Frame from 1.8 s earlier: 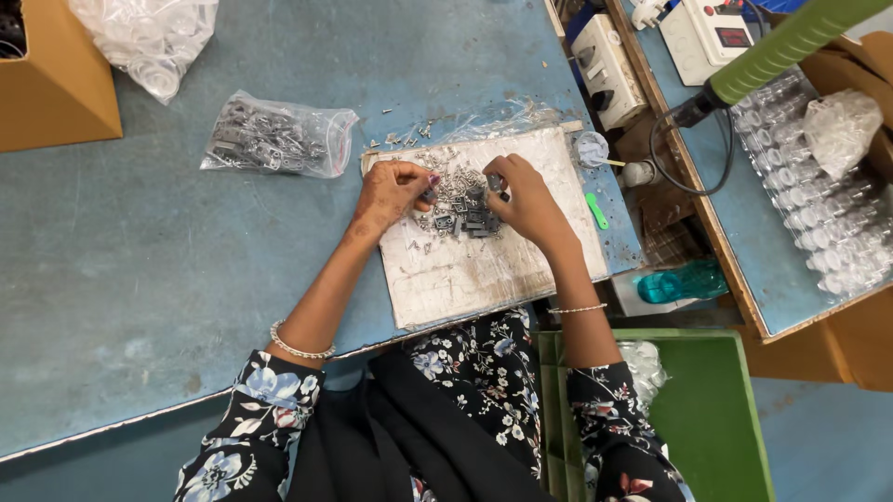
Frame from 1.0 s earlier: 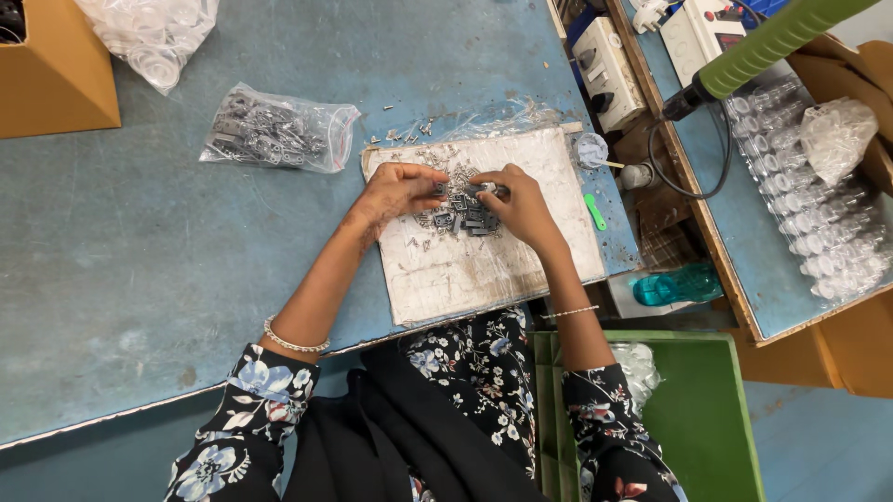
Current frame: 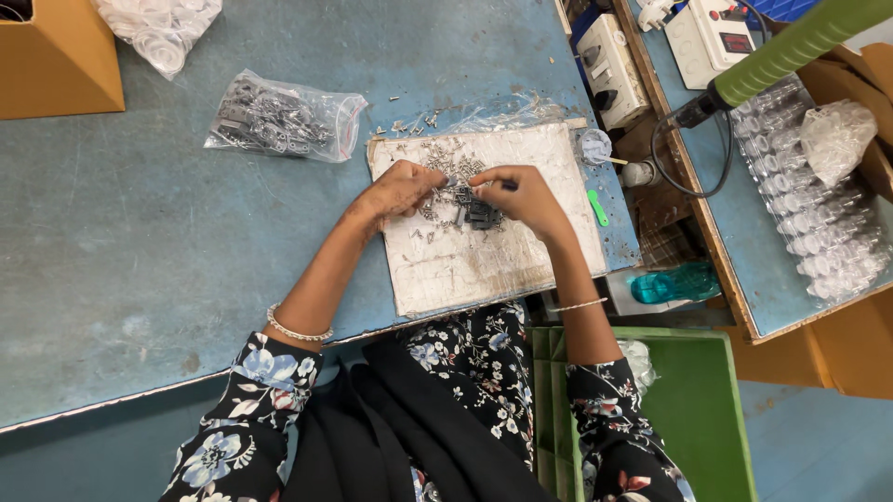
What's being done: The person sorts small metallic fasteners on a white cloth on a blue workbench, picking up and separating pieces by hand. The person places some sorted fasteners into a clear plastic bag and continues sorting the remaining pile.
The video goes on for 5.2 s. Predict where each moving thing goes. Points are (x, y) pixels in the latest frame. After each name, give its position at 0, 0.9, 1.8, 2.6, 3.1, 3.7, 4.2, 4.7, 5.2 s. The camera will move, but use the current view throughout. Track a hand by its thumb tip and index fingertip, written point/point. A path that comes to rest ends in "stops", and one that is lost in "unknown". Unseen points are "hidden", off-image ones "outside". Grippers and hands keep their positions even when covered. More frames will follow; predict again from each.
bunch of dark grey clips: (476, 209) (426, 197) (422, 166) (432, 180) (399, 174) (447, 212) (449, 221) (440, 202) (429, 192)
left hand: (450, 174)/(437, 196) (449, 174)/(448, 186) (430, 176)/(418, 163) (413, 145)/(443, 159) (403, 145)/(405, 159) (459, 192)/(456, 202) (470, 192)/(464, 205) (441, 169)/(457, 187) (435, 159)/(436, 176)
right hand: (478, 192)/(472, 185) (460, 189)/(456, 164) (465, 196)/(462, 170) (457, 166)/(452, 136) (473, 202)/(464, 190) (481, 214)/(482, 192) (476, 204)/(472, 187) (476, 198)/(476, 182) (480, 213)/(478, 197)

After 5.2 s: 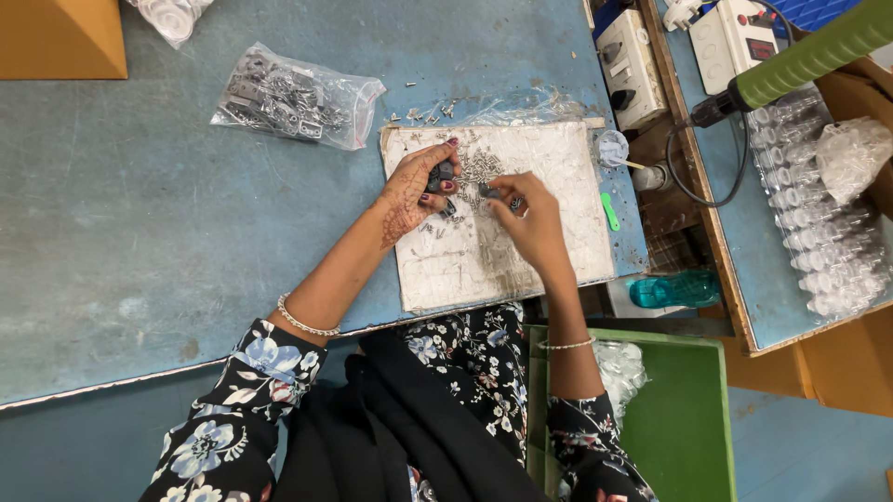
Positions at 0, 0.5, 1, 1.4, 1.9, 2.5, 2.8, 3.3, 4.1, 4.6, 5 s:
bunch of dark grey clips: (441, 177) (449, 184) (459, 172) (470, 174) (452, 175) (419, 145) (412, 143) (408, 133) (428, 149) (436, 162) (436, 163)
small handful of dark grey clips: hidden hidden hidden hidden (522, 190) (522, 190) (522, 190) (522, 190) (522, 190) (540, 188) (565, 176)
left hand: (451, 144)/(450, 162) (464, 161)/(472, 168) (471, 178)/(474, 163) (483, 183)/(480, 163) (461, 139)/(463, 151) (401, 116)/(427, 106) (395, 120)/(412, 112) (393, 100)/(408, 112) (421, 117)/(434, 132) (432, 126)/(445, 141) (434, 128)/(445, 143)
right hand: (492, 204)/(491, 187) (498, 194)/(501, 178) (497, 180)/(492, 176) (509, 174)/(503, 178) (510, 204)/(524, 219) (499, 127)/(473, 105) (478, 110)/(459, 98) (475, 186)/(475, 171) (554, 183)/(555, 169) (525, 201)/(523, 178) (567, 176)/(567, 171)

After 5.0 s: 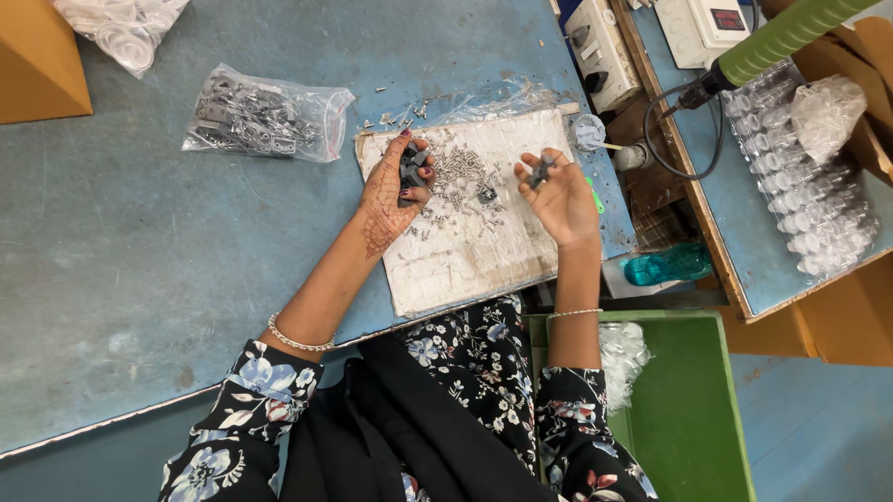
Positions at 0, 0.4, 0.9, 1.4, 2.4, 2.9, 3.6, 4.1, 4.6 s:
clear plastic bag of dark parts: (266, 116) (266, 116) (266, 116) (266, 116) (266, 116) (266, 116) (266, 116) (247, 116) (237, 120)
bunch of dark grey clips: (412, 169) (410, 170) (409, 169) (411, 168) (413, 166) (434, 169) (401, 154) (371, 142) (340, 120)
small handful of dark grey clips: (539, 170) (535, 207) (519, 200) (516, 186) (525, 177) (490, 184) hidden hidden hidden
left hand: (406, 134)/(419, 148) (403, 134)/(417, 148) (404, 135)/(417, 148) (405, 133)/(418, 146) (411, 134)/(423, 146) (417, 134)/(430, 133) (450, 113)/(371, 85) (334, 124)/(309, 96) (313, 90)/(309, 76)
right hand: (542, 169)/(543, 164) (529, 182)/(518, 188) (497, 195)/(506, 188) (508, 193)/(517, 177) (528, 180)/(524, 181) (500, 155)/(484, 152) (434, 112)/(375, 79) (382, 106)/(349, 77) (336, 71)/(309, 68)

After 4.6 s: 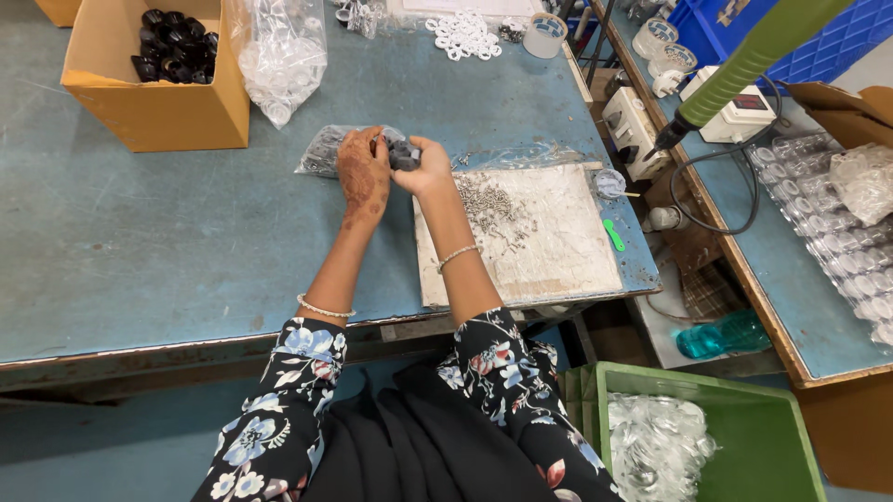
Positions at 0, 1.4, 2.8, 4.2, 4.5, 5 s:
clear plastic bag of dark parts: (335, 151) (475, 57) (504, 104) stops
left hand: (385, 123)/(384, 115) (519, 9)/(515, 7) (471, 176)/(478, 171) (470, 133)/(450, 124) (494, 170)/(463, 142) (504, 176)/(484, 146)
right hand: (403, 119)/(386, 116) (572, 200)/(564, 198) stops

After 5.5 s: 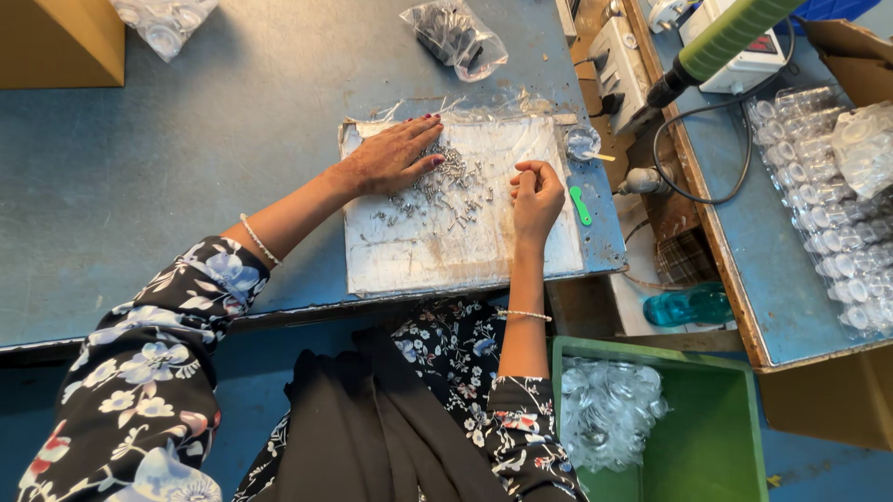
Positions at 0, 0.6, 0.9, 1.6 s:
pile of small silver screws: (435, 173) (418, 169) stops
left hand: (441, 159)/(440, 123) (341, 68)/(362, 58) (264, 50)/(294, 65) (383, 150)/(387, 147)
right hand: (527, 173)/(517, 169) (490, 208)/(490, 194) (486, 197)/(483, 189) (433, 189)/(434, 184)

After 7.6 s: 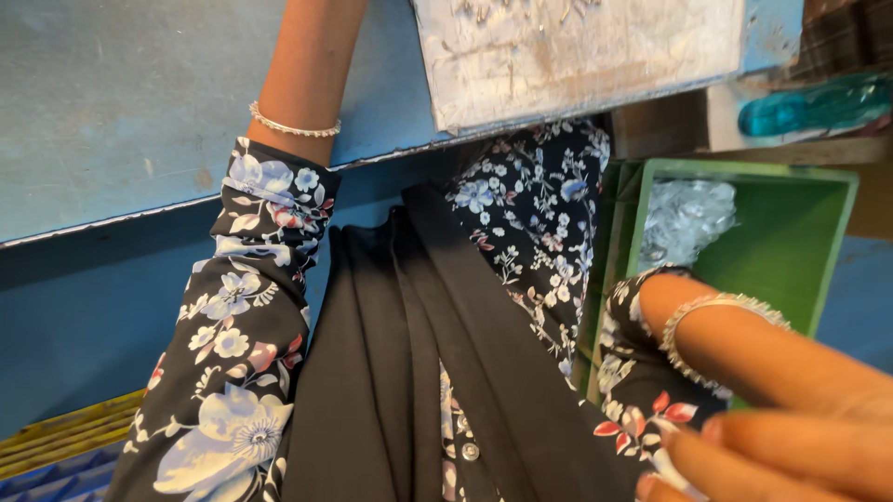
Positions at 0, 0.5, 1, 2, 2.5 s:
right hand: (570, 463)/(560, 456) (585, 490)/(594, 469) (513, 184)/(489, 193) outside outside

